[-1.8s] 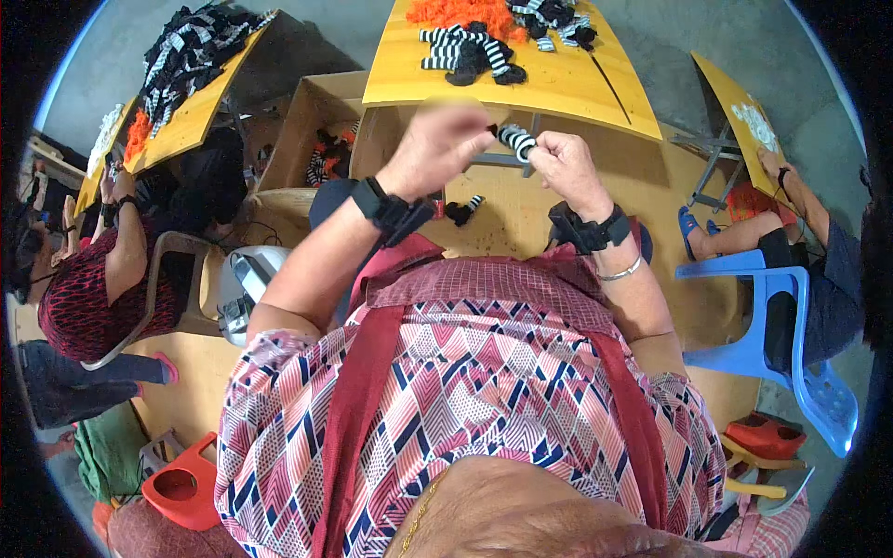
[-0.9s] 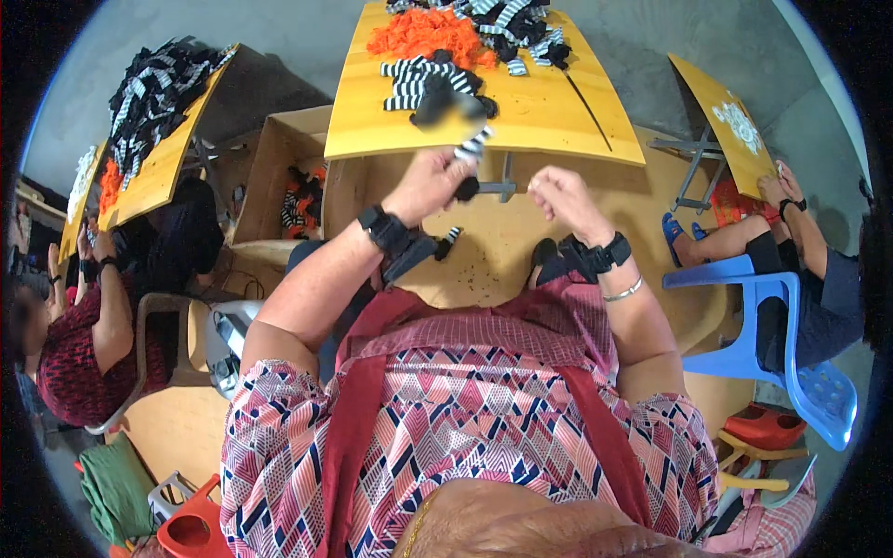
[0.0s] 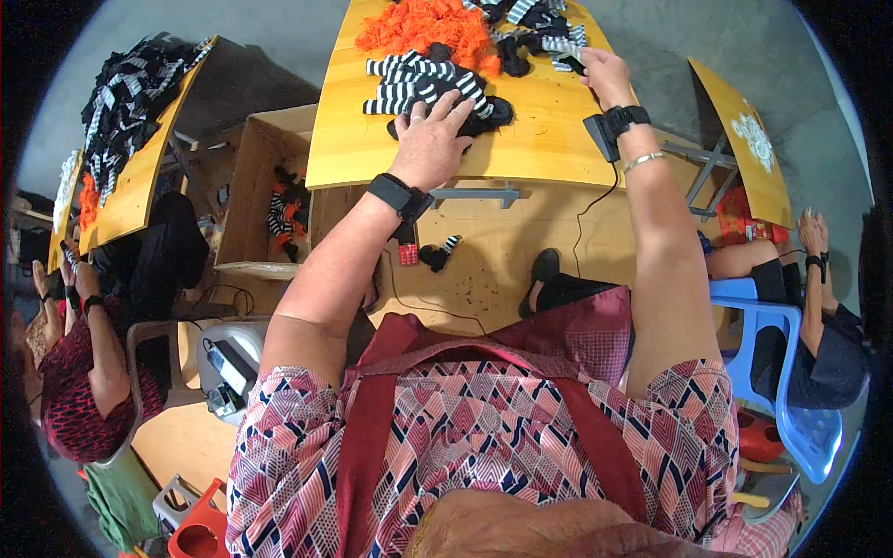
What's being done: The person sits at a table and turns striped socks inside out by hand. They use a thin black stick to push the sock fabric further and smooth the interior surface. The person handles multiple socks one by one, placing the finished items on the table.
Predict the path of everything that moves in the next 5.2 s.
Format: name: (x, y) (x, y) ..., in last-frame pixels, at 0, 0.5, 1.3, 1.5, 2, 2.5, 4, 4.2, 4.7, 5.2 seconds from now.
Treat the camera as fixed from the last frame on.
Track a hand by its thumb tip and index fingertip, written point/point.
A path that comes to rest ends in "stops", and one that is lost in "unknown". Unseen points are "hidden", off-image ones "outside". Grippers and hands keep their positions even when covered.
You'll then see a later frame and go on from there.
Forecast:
black-and-white striped sock: (569, 60) (577, 78) (485, 180) (479, 206) (482, 202) (490, 177) (534, 251) (503, 246) (482, 242) (496, 247)
left hand: (462, 139)/(470, 104) (475, 166)/(476, 141) (499, 166)/(492, 156) (498, 170)/(494, 159) (495, 171)/(491, 159) (496, 178)/(495, 160) (508, 221)/(508, 215) (499, 203)/(496, 194) (508, 193)/(506, 192) (505, 203)/(505, 197)
right hand: (578, 58)/(575, 57) (592, 73)/(582, 59) (518, 155)/(517, 134) (523, 157)/(520, 141) (518, 167)/(522, 151) (510, 173)/(507, 162) (531, 197)/(529, 195) (526, 197)/(518, 197) (519, 212)/(516, 205) (529, 199)/(526, 207)

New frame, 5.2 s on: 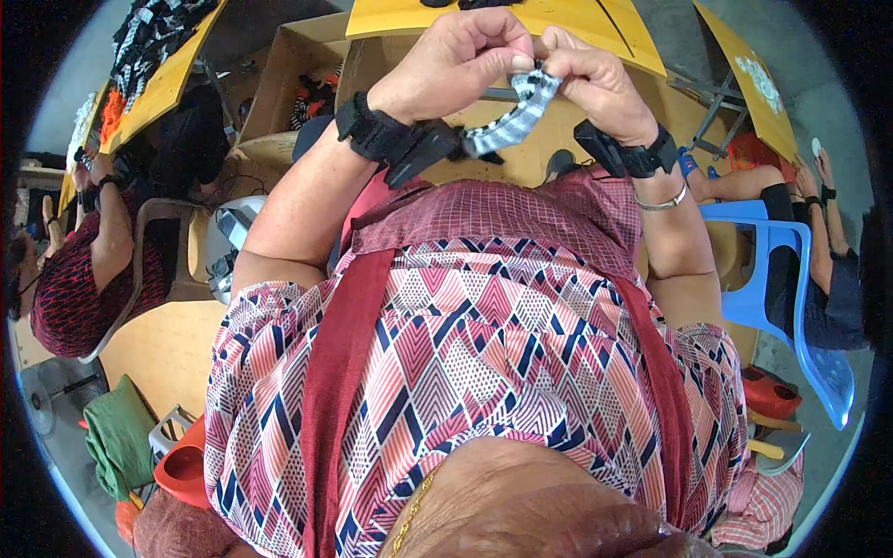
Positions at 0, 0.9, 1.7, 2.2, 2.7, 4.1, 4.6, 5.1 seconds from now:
black-and-white striped sock: (511, 123) (517, 126) (485, 121) (522, 116) (510, 121) (512, 80) (516, 88) (545, 77)
left hand: (525, 65)/(524, 62) (543, 85)/(540, 71) (526, 65)/(526, 32) (531, 82)/(532, 50) (531, 90)/(536, 64) (525, 23)/(519, 17) (530, 44)/(528, 33) (545, 45)/(539, 37)
right hand: (548, 80)/(545, 84) (535, 58)/(531, 61) (529, 102)/(517, 72) (537, 94)/(525, 76) (522, 104)/(512, 82) (545, 56)/(535, 38) (537, 67)/(537, 51) (553, 34)/(554, 28)

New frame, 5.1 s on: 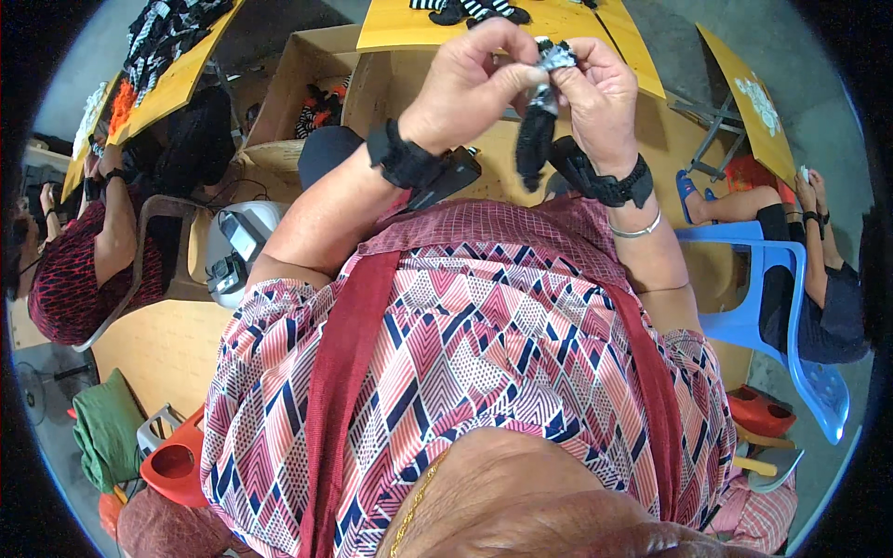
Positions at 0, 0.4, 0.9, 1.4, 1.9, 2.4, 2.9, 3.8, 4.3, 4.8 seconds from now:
black-and-white striped sock: (541, 103) (529, 93) (507, 98) (513, 99) (514, 86) (510, 87) (506, 85) (493, 70) (511, 76) (501, 82)
left hand: (543, 73)/(539, 65) (533, 78)/(526, 68) (511, 55)/(508, 43) (512, 60)/(504, 53) (515, 64)/(514, 60) (512, 88)/(509, 76) (496, 70)/(482, 63) (488, 59)/(498, 63) (510, 96)/(520, 34) (507, 106)/(509, 85)
right hand: (552, 62)/(553, 56) (540, 50)/(547, 53) (533, 77)/(531, 65) (532, 85)/(535, 60) (534, 81)/(540, 74) (532, 70)/(538, 58) (527, 86)/(527, 79) (535, 84)/(530, 63) (523, 81)/(528, 70) (540, 78)/(529, 68)

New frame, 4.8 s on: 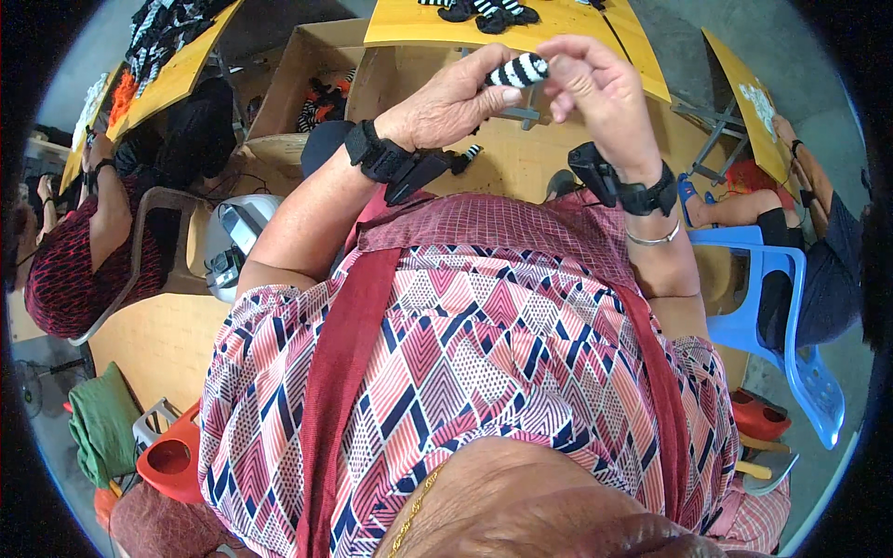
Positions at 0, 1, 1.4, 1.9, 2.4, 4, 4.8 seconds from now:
black-and-white striped sock: (513, 71) (531, 123) outside (461, 9) stops
black-and-white striped sock: (466, 158) (466, 158) (466, 158) (466, 158) (509, 207) outside outside
black-and-white striped sock: hidden hidden hidden hidden hidden (652, 10) (518, 129)
left hand: (519, 97)/(521, 76) (517, 142)/(523, 139) outside (521, 100)/(524, 59) (533, 126)/(514, 78) (487, 64)/(492, 29) (508, 86)/(554, 107)
right hand: (555, 67)/(543, 58) (555, 123)/(542, 126) (550, 153)/(544, 161) (514, 240)/(519, 241) (498, 273)/(503, 274) (670, 2)/(669, 2) (535, 199)/(535, 174)

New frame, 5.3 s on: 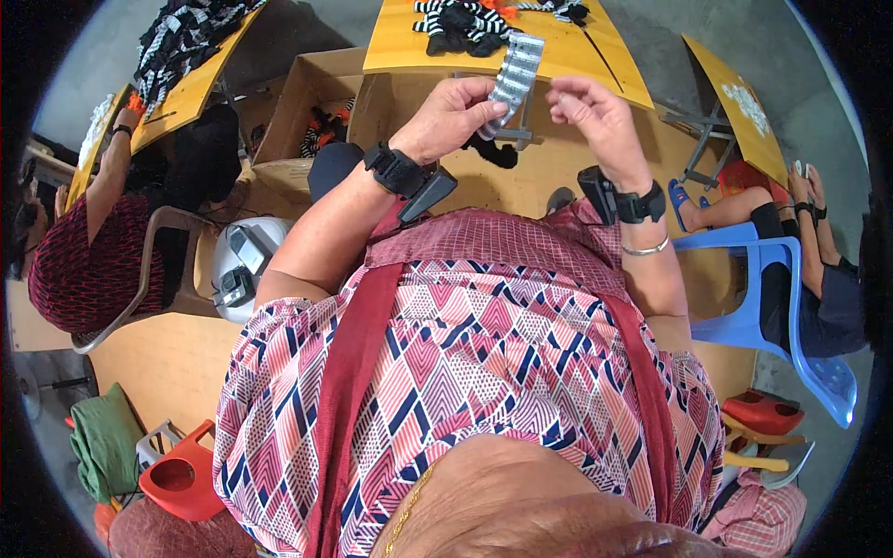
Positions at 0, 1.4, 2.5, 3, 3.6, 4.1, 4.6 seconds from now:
black-and-white striped sock: (508, 95) (511, 112) (520, 120) (506, 113) (487, 102) (499, 105) (493, 123)
left hand: (506, 108)/(514, 107) (504, 114)/(504, 107) (510, 124)/(505, 124) (502, 101)/(507, 105) (509, 131)/(506, 133) (495, 108)/(498, 113) (488, 107)/(490, 109)
right hand: (563, 101)/(552, 88) (515, 115)/(512, 112) (517, 124)/(513, 128) (519, 121)/(521, 124) (519, 121)/(504, 109) (513, 127)/(502, 113) (508, 156)/(495, 156)

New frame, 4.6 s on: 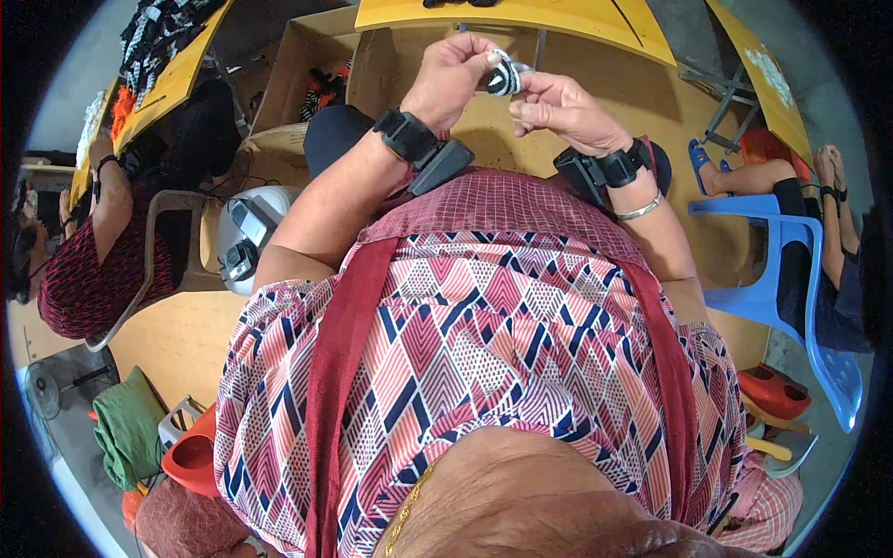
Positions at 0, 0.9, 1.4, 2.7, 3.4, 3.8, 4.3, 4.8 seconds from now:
black-and-white striped sock: (504, 73) (520, 56) (508, 58) (504, 56) (504, 63) (501, 90) (509, 59) (509, 67)
left hand: (497, 55)/(500, 57) (501, 46)/(508, 53) (500, 44)/(500, 45) (494, 37)/(497, 40) (498, 37)/(503, 40) (503, 63)/(508, 65) (495, 35)/(505, 43) (499, 42)/(504, 45)
right hand: (521, 109)/(507, 108) (526, 65)/(517, 63) (532, 63)/(520, 57) (511, 74)/(505, 68) (516, 82)/(502, 66) (509, 109)/(495, 103) (531, 63)/(513, 59) (525, 69)/(510, 66)

